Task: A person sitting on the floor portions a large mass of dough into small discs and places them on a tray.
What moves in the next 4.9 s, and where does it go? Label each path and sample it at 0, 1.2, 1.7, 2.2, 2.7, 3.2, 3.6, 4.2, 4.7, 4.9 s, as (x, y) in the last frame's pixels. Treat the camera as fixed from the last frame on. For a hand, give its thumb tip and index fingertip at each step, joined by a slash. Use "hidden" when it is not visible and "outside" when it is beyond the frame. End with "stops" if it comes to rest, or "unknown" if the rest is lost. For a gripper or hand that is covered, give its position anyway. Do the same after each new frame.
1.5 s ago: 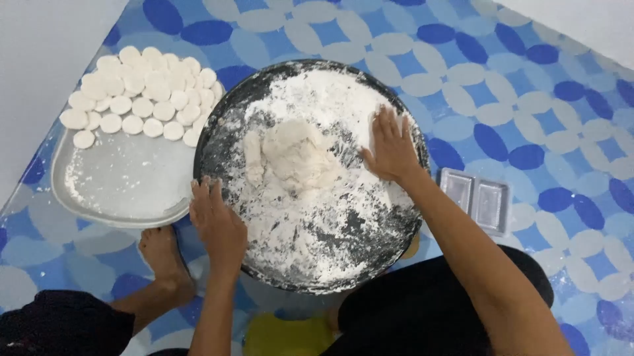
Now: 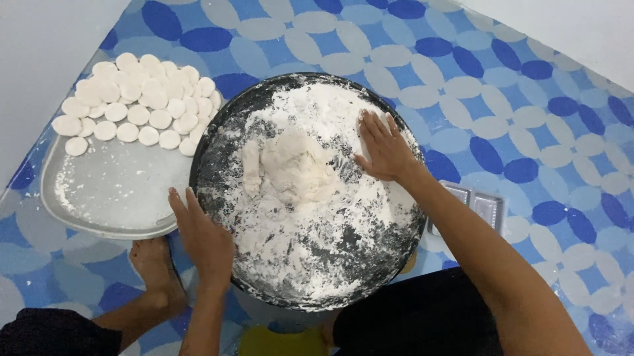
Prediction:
small white dough disc: hidden (387, 191) (370, 135) hidden hidden hidden (394, 205) (384, 136) (387, 165) (388, 177)
right hand: (354, 157)/(360, 124) (397, 208)/(390, 189) (390, 158)/(386, 148) (359, 154)/(362, 130) (394, 187)/(387, 162) (395, 212)/(391, 189) (400, 225)/(397, 209) (390, 147)/(387, 133) (386, 167)/(376, 149) (396, 196)/(385, 181)

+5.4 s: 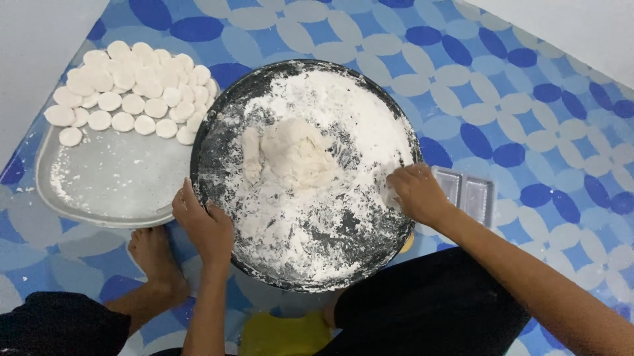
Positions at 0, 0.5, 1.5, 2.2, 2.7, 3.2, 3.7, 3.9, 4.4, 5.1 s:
small white dough disc: (390, 188) (362, 118) (378, 174) (338, 200) (314, 193) (297, 193) (273, 164) (237, 124) (156, 60) (158, 48)
left hand: (204, 202)/(185, 175) (207, 200)/(186, 173) (207, 201)/(185, 174) (317, 205)/(322, 206) (301, 199)/(307, 199) (281, 190)/(285, 187) (232, 188)/(231, 174) (227, 191)/(206, 167) (235, 192)/(206, 166) (230, 195)/(202, 167)
right hand: (397, 197)/(390, 181) (386, 134)/(382, 127) (384, 182)/(381, 166) (345, 204)/(346, 198) (330, 198)/(321, 182) (304, 198)/(302, 195) (282, 164)/(287, 168) (248, 122)/(260, 122) (168, 72)/(168, 63) (174, 47)/(165, 38)

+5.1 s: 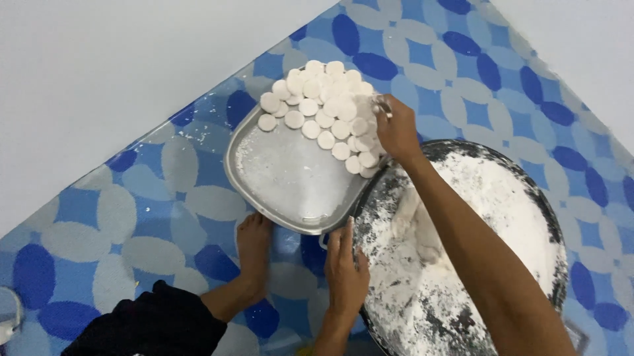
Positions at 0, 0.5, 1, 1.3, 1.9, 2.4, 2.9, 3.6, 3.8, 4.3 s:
short log of dough: (405, 212) (405, 212) (439, 267) (440, 270) (433, 285) (434, 277) (404, 257) (415, 227) (438, 249) (430, 261)
small piece of dough: hidden hidden hidden hidden hidden hidden (466, 284) (513, 282) (507, 284) (491, 278)
left hand: (358, 255)/(349, 219) (352, 243)/(345, 214) (431, 288)/(419, 240) (453, 284)/(432, 247) (430, 253)/(432, 244) (431, 265)/(424, 243) (405, 230)/(404, 254) (427, 226)/(399, 197) (446, 245)/(421, 210) (494, 295)/(510, 283)
right hand: (378, 111)/(375, 102) (402, 220)/(410, 188) (441, 271)/(463, 248) (474, 283)/(488, 261) (446, 274)/(423, 264) (442, 276)/(430, 278) (469, 281)/(455, 273) (520, 295)/(525, 271) (505, 288)/(509, 267) (498, 291)/(489, 273)

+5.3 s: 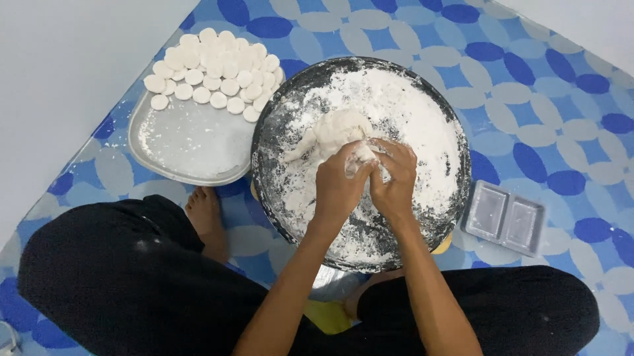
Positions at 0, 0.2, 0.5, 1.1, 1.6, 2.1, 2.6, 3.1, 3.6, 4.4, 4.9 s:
short log of dough: (300, 146) (300, 146) (300, 146) (305, 144) (297, 134) (328, 140) (332, 146) (323, 149) (322, 148) (308, 145) (308, 145)
small piece of dough: (365, 156) (358, 155) (353, 159) (403, 157) (380, 164) (369, 159) (361, 164) (366, 163) (384, 163) (374, 171) (352, 170)
left hand: (374, 163)/(361, 144) (362, 158)/(356, 149) (355, 157)/(351, 153) (307, 151)/(294, 131) (301, 138)/(288, 122) (354, 152)/(311, 126) (356, 159)/(318, 133) (341, 154)/(304, 134) (330, 157)/(318, 133) (370, 179)/(380, 164) (356, 172)/(351, 163)
right hand: (371, 160)/(364, 153) (366, 166)/(354, 150) (354, 171)/(354, 149) (406, 157)/(397, 151) (380, 164)/(378, 160) (373, 163)/(371, 150) (351, 176)/(356, 154) (371, 166)/(356, 159) (382, 158)/(386, 147) (422, 152)/(380, 158) (395, 149)/(375, 158)

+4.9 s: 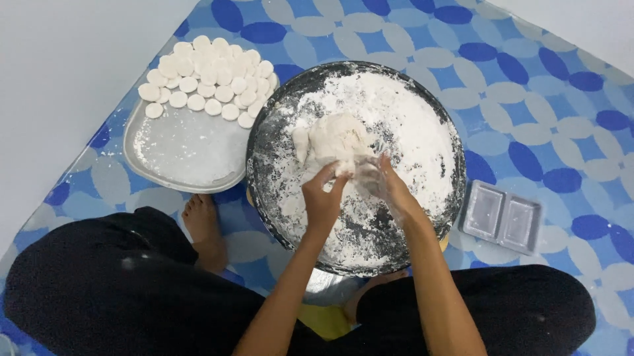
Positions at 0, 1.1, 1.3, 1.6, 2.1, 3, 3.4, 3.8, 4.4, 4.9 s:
small piece of dough: (345, 170) hidden hidden (408, 210) (412, 204) (386, 178) hidden hidden hidden (394, 178)
left hand: (348, 172)/(343, 163) (387, 184)/(356, 153) (375, 181)/(346, 152) (406, 220)/(391, 174) (420, 225)/(407, 181) (314, 168)/(300, 159) (253, 163)/(229, 151) (248, 173)/(239, 157) stops
right hand: (386, 149)/(368, 158) (424, 206)/(401, 173) (390, 230)/(372, 190) (434, 185)/(408, 159) (462, 176)/(439, 149) (397, 187)/(391, 176) (345, 211)/(367, 190) (377, 183)/(402, 167) (376, 192)/(388, 168) (398, 183)/(395, 178)

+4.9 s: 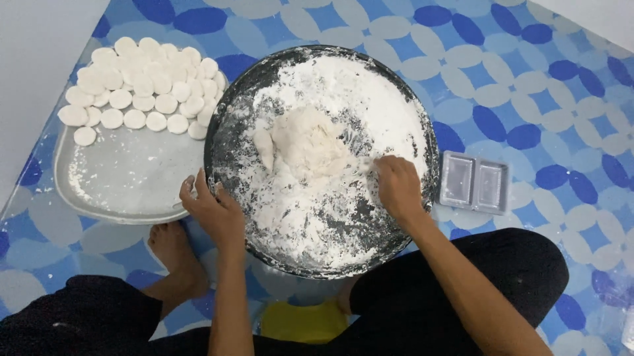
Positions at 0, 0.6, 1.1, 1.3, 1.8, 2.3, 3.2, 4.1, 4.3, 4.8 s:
small piece of dough: (372, 164) hidden hidden hidden hidden (371, 192) (382, 188) (355, 193) hidden hidden
left hand: (214, 185)/(202, 169) (211, 184)/(199, 169) (212, 186)/(198, 170) (211, 186)/(198, 169) (210, 186)/(196, 168) (211, 183)/(196, 167) (371, 218)/(366, 186) (351, 216)/(347, 180) (333, 216)/(338, 179) (229, 187)/(197, 165)
right hand: (377, 169)/(373, 164) (347, 188)/(363, 159) (345, 197)/(357, 170) (349, 160)/(359, 134) (351, 159)/(366, 132) (369, 217)/(377, 190) (399, 194)/(400, 184) (365, 202)/(364, 175) (346, 228)/(351, 201) (351, 164)/(369, 140)

